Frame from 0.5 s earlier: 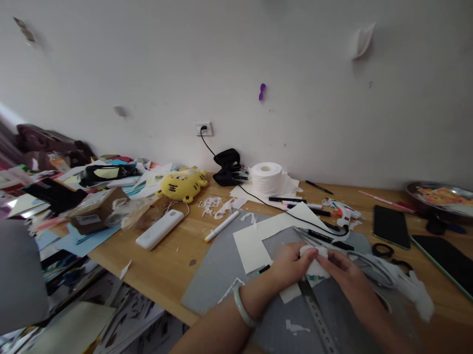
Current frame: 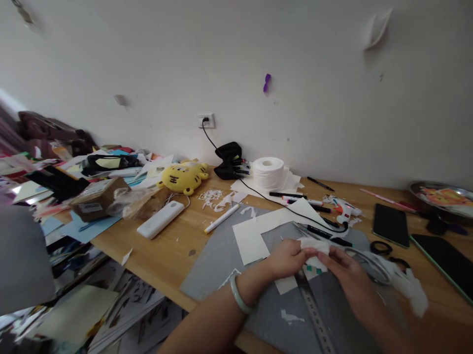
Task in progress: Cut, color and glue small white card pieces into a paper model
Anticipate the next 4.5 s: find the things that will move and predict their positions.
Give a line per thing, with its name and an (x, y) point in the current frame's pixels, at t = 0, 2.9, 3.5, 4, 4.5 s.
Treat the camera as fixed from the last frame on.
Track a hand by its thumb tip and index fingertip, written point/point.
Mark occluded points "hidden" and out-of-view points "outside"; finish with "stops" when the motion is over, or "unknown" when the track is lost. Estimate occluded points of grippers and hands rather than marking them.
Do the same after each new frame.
brown cardboard box: (100, 200) (190, 254) (252, 259) (257, 259) (279, 267)
right hand: (317, 252)/(317, 253) (268, 231)/(245, 261) (277, 303)/(250, 286) (268, 308)/(249, 289) (313, 240)/(301, 244)

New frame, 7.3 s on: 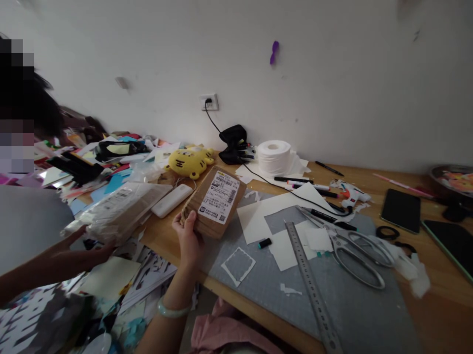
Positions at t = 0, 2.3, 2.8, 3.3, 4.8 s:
brown cardboard box: (214, 202) (205, 196) stops
white plastic mailer package: (118, 211) hidden (79, 227) (220, 202) (336, 241)

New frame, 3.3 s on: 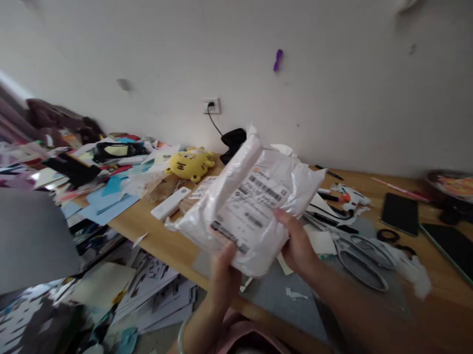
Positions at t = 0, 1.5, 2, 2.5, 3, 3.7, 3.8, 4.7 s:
white plastic mailer package: (248, 205) (329, 244) (328, 244) (328, 243) (328, 243) (339, 243) (340, 243) (305, 222)
left hand: (231, 236)/(229, 222) (286, 274)/(277, 278) (285, 274)/(278, 274) (285, 273)/(277, 279) (285, 274)/(279, 278) (275, 233)/(270, 228) (283, 227)/(275, 215) (278, 264)/(284, 267)
right hand: (270, 208)/(261, 196) (349, 244)/(334, 238) (349, 243)/(334, 237) (349, 243)/(334, 237) (347, 242)/(330, 233) (349, 243)/(334, 238) (349, 243)/(333, 238) (317, 206)/(301, 215)

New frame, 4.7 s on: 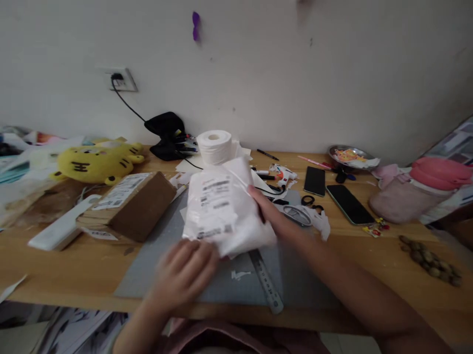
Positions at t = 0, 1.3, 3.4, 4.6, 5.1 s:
white plastic mailer package: (224, 208) (215, 237) hidden (43, 230) (48, 239)
slim dark craft knife: hidden (213, 277) (286, 239) (277, 247) (277, 248)
left hand: (211, 257)/(219, 257) (238, 202)/(241, 188) unknown
right hand: (246, 188)/(236, 199) (222, 300)/(223, 292) (277, 237)/(272, 233) (270, 243)/(264, 242) (269, 244)/(264, 243)

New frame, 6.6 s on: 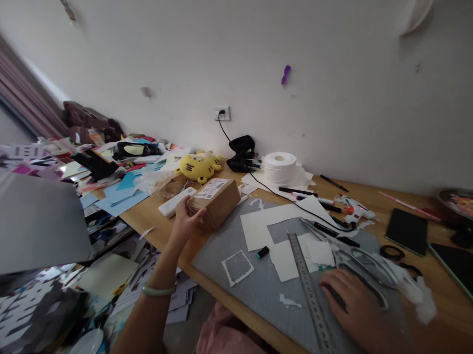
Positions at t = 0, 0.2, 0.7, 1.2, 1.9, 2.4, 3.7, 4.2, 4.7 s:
brown cardboard box: (215, 202) (215, 202) (223, 206) (237, 217) (218, 208) (227, 213) (241, 212) (238, 206) (238, 207)
large silver scissors: (352, 257) (352, 257) (352, 257) (352, 257) (352, 257) (352, 257) (352, 257) (347, 260) (343, 251)
slim dark craft knife: (336, 296) (335, 295) (335, 293) (335, 295) (334, 294) (333, 292) (312, 285) hidden hidden
left hand: (204, 208)/(188, 194) (213, 214)/(193, 194) (221, 231)/(208, 210) (232, 243)/(229, 232) (203, 226)/(191, 216) (217, 226)/(211, 212) (229, 225)/(230, 196) (234, 193)/(235, 187) (225, 187)/(225, 196)
right hand: (327, 286)/(319, 285) (326, 285)/(319, 286) (326, 285)/(319, 285) (325, 284)/(317, 284) (324, 284)/(317, 285) (325, 283)/(318, 284) (316, 292)/(310, 279) (360, 279)/(361, 273) (344, 273)/(342, 276)

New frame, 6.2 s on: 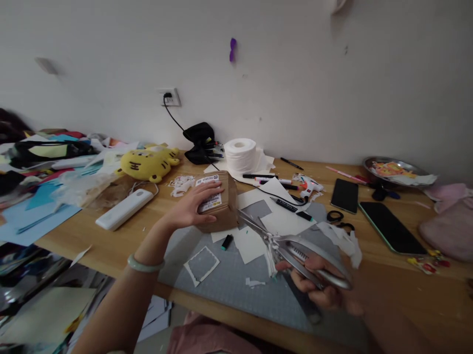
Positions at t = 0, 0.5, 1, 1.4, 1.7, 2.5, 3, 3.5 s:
brown cardboard box: (217, 202) (211, 201) (201, 199) (200, 199) (204, 199) (200, 199) (204, 198) (206, 199)
large silver scissors: (288, 248) (278, 254) (266, 249) (264, 251) (263, 253) (254, 245) (259, 225) (259, 233)
left hand: (218, 218)/(226, 190) (204, 218)/(210, 187) (185, 218)/(190, 185) (186, 219)/(192, 185) (190, 218)/(195, 186) (182, 218)/(189, 186) (202, 212)/(198, 187) (204, 210)/(199, 188)
right hand: (302, 265)/(288, 276) (291, 271)/(277, 276) (276, 270)/(263, 266) (277, 273)/(263, 265) (275, 279)/(263, 266) (270, 267)/(259, 256) (282, 233)/(265, 254) (277, 228)/(267, 253)

